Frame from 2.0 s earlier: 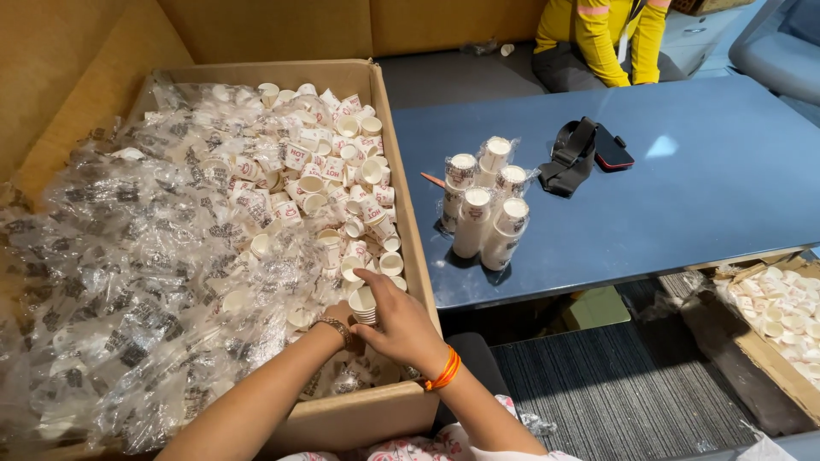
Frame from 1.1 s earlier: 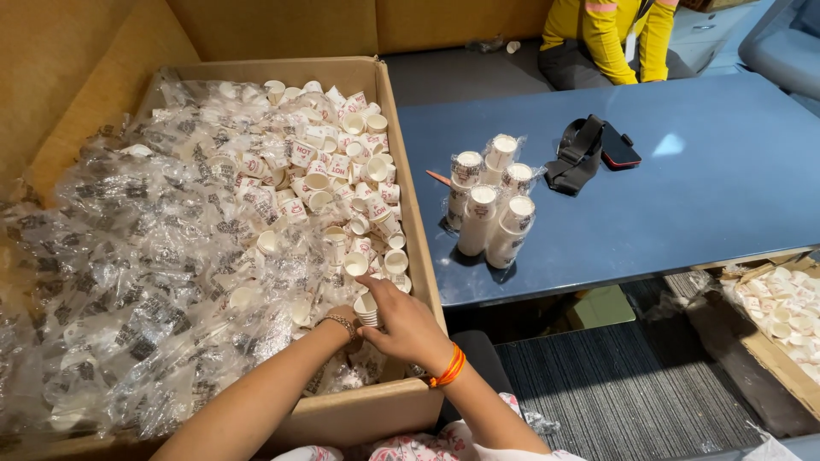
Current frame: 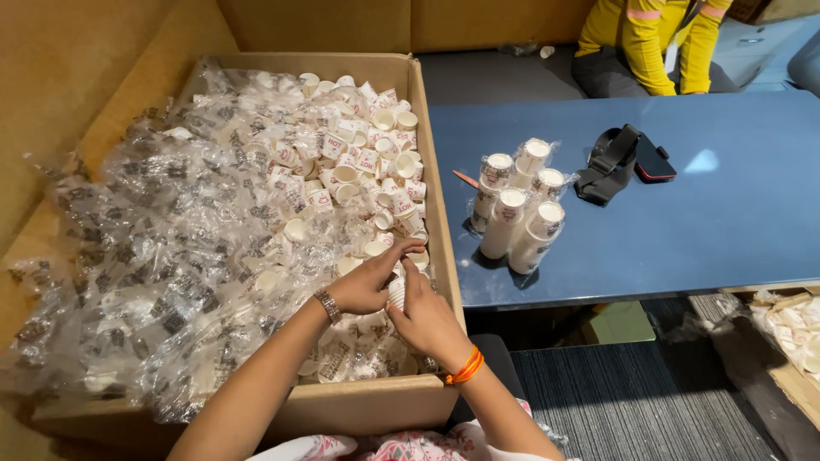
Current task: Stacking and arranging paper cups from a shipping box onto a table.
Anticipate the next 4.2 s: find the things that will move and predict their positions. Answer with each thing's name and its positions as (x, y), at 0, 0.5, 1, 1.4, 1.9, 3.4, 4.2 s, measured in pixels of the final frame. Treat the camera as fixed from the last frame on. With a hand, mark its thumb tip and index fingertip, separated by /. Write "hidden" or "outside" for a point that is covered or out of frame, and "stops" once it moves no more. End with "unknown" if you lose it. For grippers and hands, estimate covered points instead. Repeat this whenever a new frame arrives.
stack of white paper cups: (398, 289) (389, 309) (389, 307) (400, 275) (402, 291) (394, 301) (402, 286)
left hand: (384, 287)/(421, 239) (329, 233)/(331, 218) (306, 227)/(302, 228) (381, 254)/(387, 258) (398, 283)/(395, 281) (387, 239)/(389, 239) (407, 268)/(410, 256)
right hand: (388, 307)/(408, 256) (383, 322)/(391, 295) (383, 322)/(389, 291) (385, 298)/(417, 241) (388, 304)/(409, 249) (384, 305)/(396, 266) (389, 303)/(419, 241)

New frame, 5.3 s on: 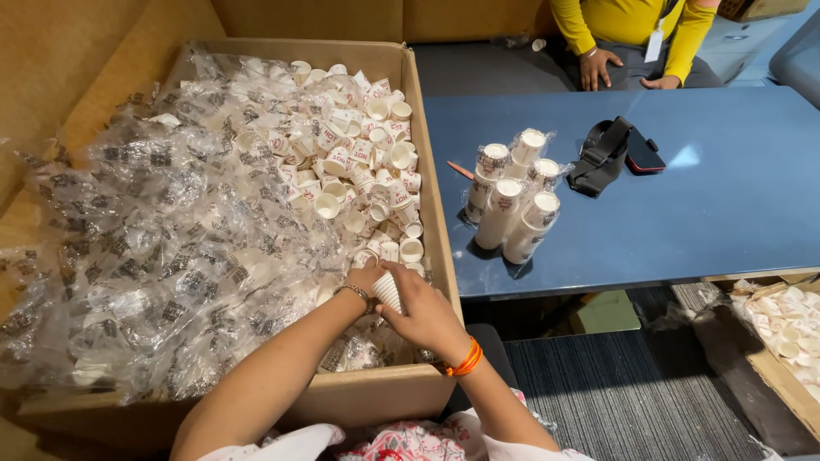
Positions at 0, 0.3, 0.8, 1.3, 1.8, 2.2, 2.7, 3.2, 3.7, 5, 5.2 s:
white paper cup with red print: hidden hidden (364, 220) (374, 255) hidden hidden hidden hidden hidden hidden hidden
white paper cup with red print: hidden hidden (377, 247) (355, 280) (370, 252) (380, 261) hidden hidden hidden hidden hidden
left hand: (380, 307)/(390, 273) (377, 281)/(371, 266) (358, 244)/(358, 207) (367, 267)/(377, 241) (380, 245)/(377, 242) (400, 281)/(398, 239) (400, 230)/(401, 215) (417, 257)/(415, 213) (377, 299)/(378, 285) (395, 285)/(399, 268) (388, 264)/(384, 246)
right hand: (381, 308)/(388, 262) (378, 308)/(385, 262) (381, 302)/(394, 253) (374, 309)/(379, 246) (382, 299)/(392, 255) (379, 303)/(395, 250) (383, 302)/(399, 252) (390, 306)/(402, 262) (381, 308)/(395, 264) (380, 308)/(391, 259) (379, 304)/(396, 255)

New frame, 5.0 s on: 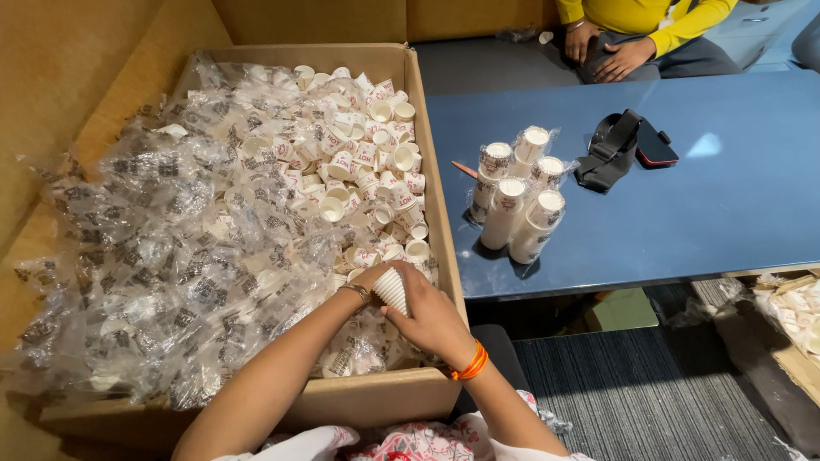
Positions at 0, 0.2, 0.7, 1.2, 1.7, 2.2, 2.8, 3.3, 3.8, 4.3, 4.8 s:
stack of white paper cups: (392, 292) (393, 288) (405, 279) (400, 276) (398, 282) (400, 282) (394, 280) (393, 282) (384, 294) stops
small bunch of paper cups: hidden hidden hidden hidden hidden hidden (359, 246) (361, 253) (349, 249) (351, 241) (351, 275)
left hand: (403, 286)/(407, 268) (395, 264)/(391, 247) (405, 250)/(400, 244) (426, 324)/(430, 331) (398, 296)/(416, 267) (374, 309)/(388, 282) (359, 248)/(363, 225) (362, 267)/(373, 238) (340, 250)/(351, 223) (367, 234)/(372, 220) (384, 257)/(403, 248)
right hand: (385, 309)/(396, 260) (384, 305)/(400, 256) (392, 292)/(419, 236) (391, 289)/(408, 241) (388, 296)/(403, 246) (390, 299)/(405, 249) (386, 297)/(402, 246) (384, 295)/(402, 243) (380, 315)/(383, 255) (381, 311)/(383, 252) (383, 315)/(390, 254)

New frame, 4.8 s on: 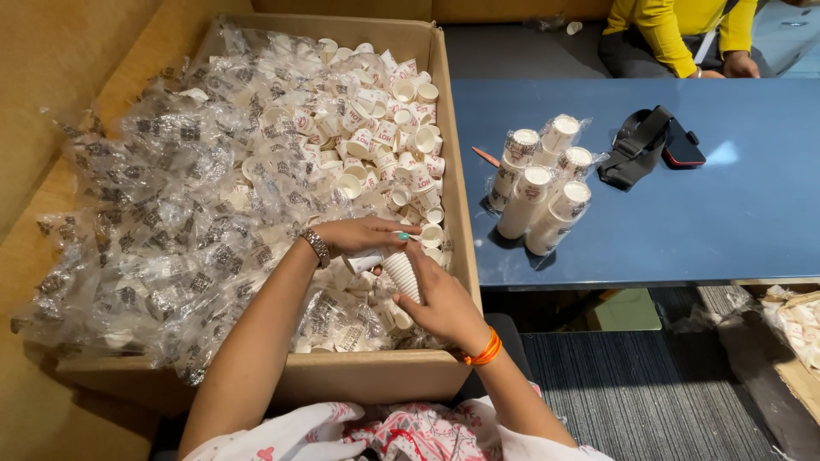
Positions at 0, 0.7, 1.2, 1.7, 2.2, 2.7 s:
stack of white paper cups: (404, 275) (407, 265) (432, 256) (521, 253) (515, 240) (506, 244)
left hand: (401, 242)/(420, 233) (409, 215)/(420, 218) (411, 200)/(426, 219) (448, 257)/(451, 250) (408, 330)/(414, 304) (409, 333)/(411, 329)
right hand: (398, 300)/(409, 238) (397, 289)/(410, 234) (428, 268)/(432, 227) (474, 257)/(494, 236) (488, 267)/(523, 246) (420, 272)/(419, 257)

